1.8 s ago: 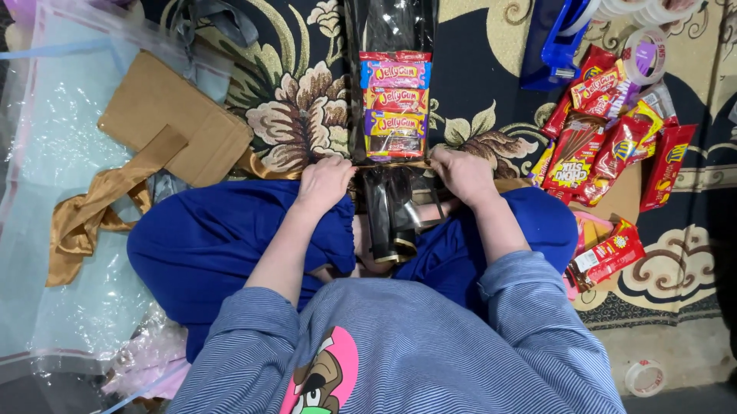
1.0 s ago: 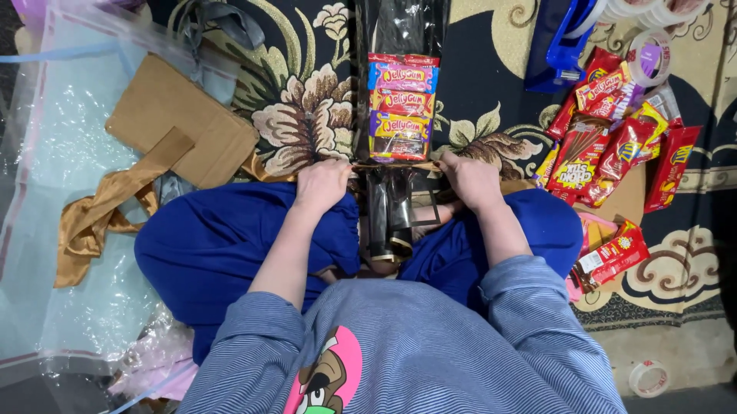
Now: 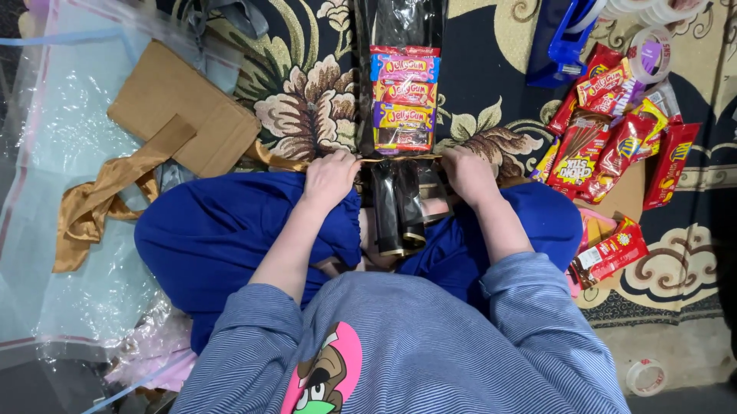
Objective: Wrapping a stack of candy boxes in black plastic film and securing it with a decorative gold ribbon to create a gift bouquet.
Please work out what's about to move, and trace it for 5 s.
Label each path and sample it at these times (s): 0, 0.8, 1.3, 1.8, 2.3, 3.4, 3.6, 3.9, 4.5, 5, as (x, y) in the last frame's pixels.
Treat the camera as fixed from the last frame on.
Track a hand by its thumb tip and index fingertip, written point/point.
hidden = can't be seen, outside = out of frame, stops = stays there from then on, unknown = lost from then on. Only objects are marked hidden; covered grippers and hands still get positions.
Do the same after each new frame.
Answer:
gold satin ribbon: (398, 159) (401, 163) (398, 167) (410, 172) (412, 169) (406, 178) (398, 175) (397, 181) (397, 182) (415, 154)
left hand: (361, 163)/(351, 163) (360, 165)/(358, 169) (351, 173)/(350, 177) (382, 184)/(405, 171) (407, 178)/(422, 152) (401, 164)/(410, 163) (384, 161)/(401, 156) (382, 171)/(404, 166) (388, 172)/(402, 167) (394, 164)/(396, 159)
right hand: (442, 164)/(445, 165) (444, 163)/(442, 164) (439, 172)/(436, 172) (432, 170)/(430, 168) (420, 182)/(419, 176) (414, 171)/(413, 163) (410, 182)/(409, 175) (401, 179)/(408, 164) (400, 176)/(402, 165) (437, 153)/(437, 145)

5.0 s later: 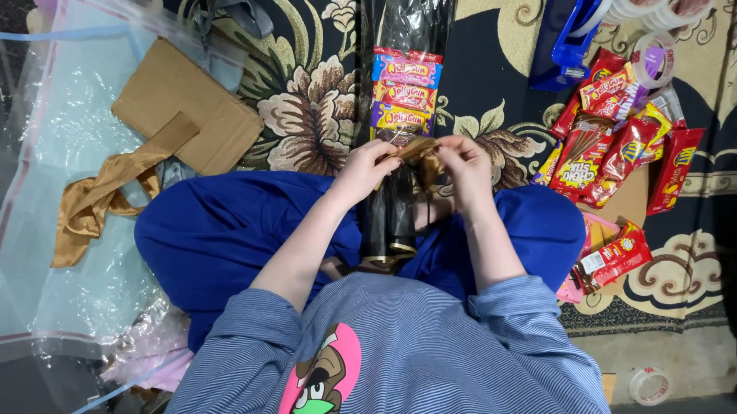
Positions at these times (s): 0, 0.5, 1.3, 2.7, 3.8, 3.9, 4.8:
gold satin ribbon: (417, 153) (422, 145) (388, 156) (386, 138) (388, 141) (388, 141) (396, 145)
left hand: (397, 162)/(398, 158) (396, 154)/(399, 156) (402, 154)/(388, 173) (394, 155)/(391, 159) (401, 162)/(402, 162) (401, 161)/(401, 162) (408, 167)/(404, 172)
right hand: (439, 152)/(439, 144) (441, 128)/(444, 104) (422, 230)/(414, 228) (407, 163)/(410, 151) (409, 159)/(414, 148) (407, 164)/(411, 153) (417, 163)/(408, 149)

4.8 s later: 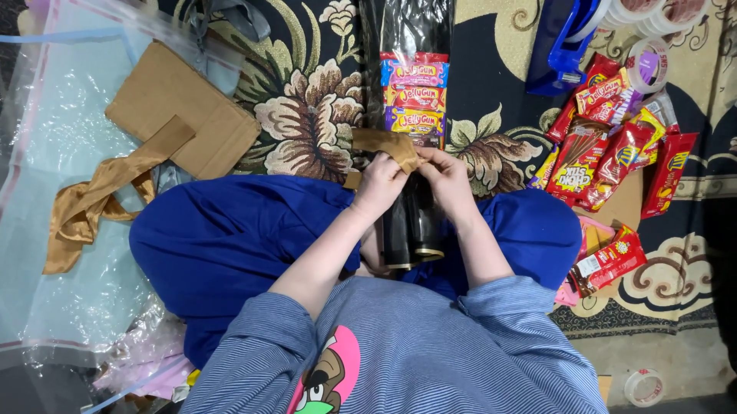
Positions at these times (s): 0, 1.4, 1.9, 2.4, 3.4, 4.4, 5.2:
gold satin ribbon: (397, 148) (409, 166) (408, 163) (408, 156) (411, 151) (426, 150) (423, 152)
left hand: (409, 170)/(405, 175) (356, 187)/(352, 187) (367, 179)/(366, 175) (384, 157)/(394, 151) (397, 146)/(414, 141) (422, 160)/(429, 147) (408, 143)/(407, 139)
right hand: (418, 166)/(410, 152) (506, 156)/(542, 153) (446, 173)/(446, 166) (433, 157)/(430, 148) (426, 165)/(419, 144) (433, 154)/(431, 141) (428, 147)/(430, 142)

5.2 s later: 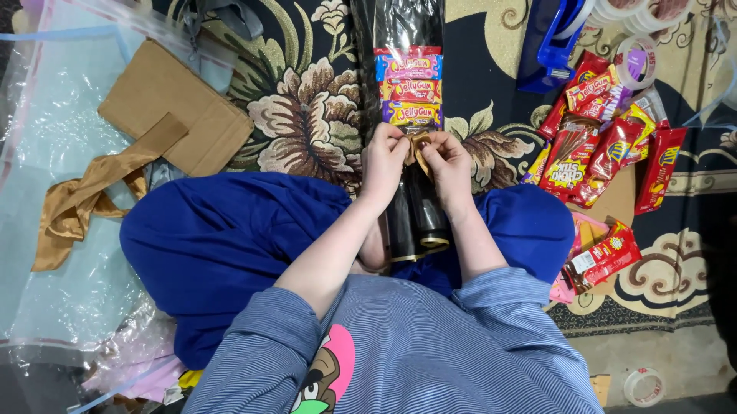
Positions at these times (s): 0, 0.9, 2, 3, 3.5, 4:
left hand: (402, 141)/(401, 138) (415, 161)/(415, 154) (402, 144)/(408, 152) (405, 164)/(410, 157) stops
right hand: (422, 145)/(425, 140) (427, 145)/(430, 141) (417, 156)/(428, 142) (400, 164)/(402, 149) (406, 160)/(409, 150) (419, 161)/(414, 155)

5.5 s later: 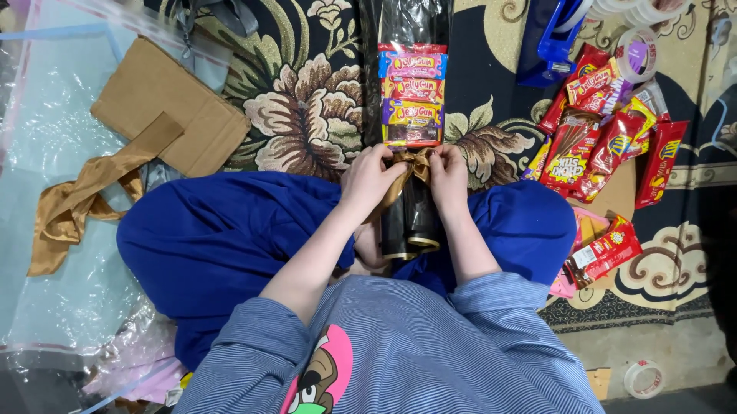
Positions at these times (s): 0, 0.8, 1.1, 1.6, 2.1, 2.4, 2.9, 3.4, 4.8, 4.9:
candy bouquet in black film: (413, 91) (417, 87) (418, 89) (420, 92) (424, 45) (423, 34) (422, 28) (395, 44) (370, 43) (367, 50)
gold satin ribbon: (411, 162) (412, 157) (411, 157) (410, 157) (404, 114) (404, 109) (404, 109) (313, 56) outside outside
left hand: (409, 168)/(391, 160) (372, 158)/(367, 158) (365, 159)/(362, 156) (360, 160)/(360, 156) (361, 132)/(357, 110) (399, 184)/(408, 161) (404, 150)/(368, 123) (278, 80)/(282, 67) (353, 121)/(332, 93) (357, 131)/(334, 93)
right hand: (434, 155)/(433, 154) (452, 152)/(452, 151) (454, 154)/(454, 153) (455, 154)/(454, 153) (448, 126)/(448, 122) (415, 164)/(413, 155) (423, 142)/(424, 131) (435, 126)/(442, 100) (415, 120)/(421, 107) (415, 119)/(420, 108)

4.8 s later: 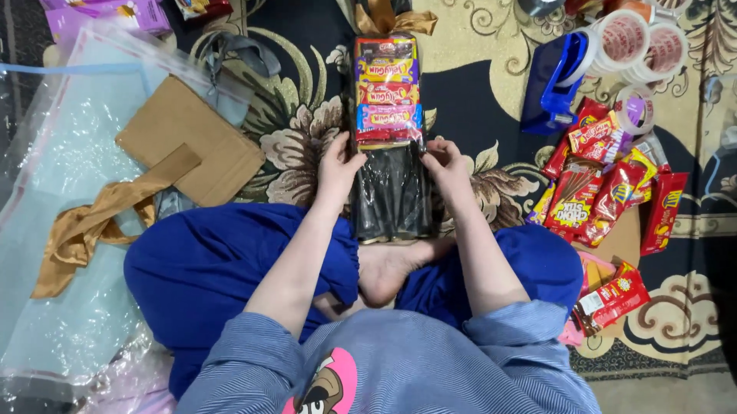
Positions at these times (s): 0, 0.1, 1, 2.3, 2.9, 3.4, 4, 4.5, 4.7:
candy bouquet in black film: (388, 95) (386, 101) (373, 171) stops
gold satin ribbon: (98, 208) (98, 208) (98, 208) (336, 310) (409, 285) (409, 230) (517, 225) (321, 254) (320, 250)
left hand: (366, 158)/(347, 133) (369, 167)/(349, 134) (335, 177)/(333, 160) (301, 319)/(306, 329) (347, 265)/(346, 275) (346, 227)/(336, 229) (358, 205)/(357, 204) (350, 176)/(348, 175) (348, 174)/(344, 172)
right hand: (423, 157)/(428, 146) (423, 157)/(428, 147) (440, 188)/(439, 169) (529, 230)/(508, 223) (391, 298)/(380, 272) (428, 228)/(438, 223) (433, 190)/(439, 184) (464, 209)/(467, 208) (443, 230)/(455, 216)

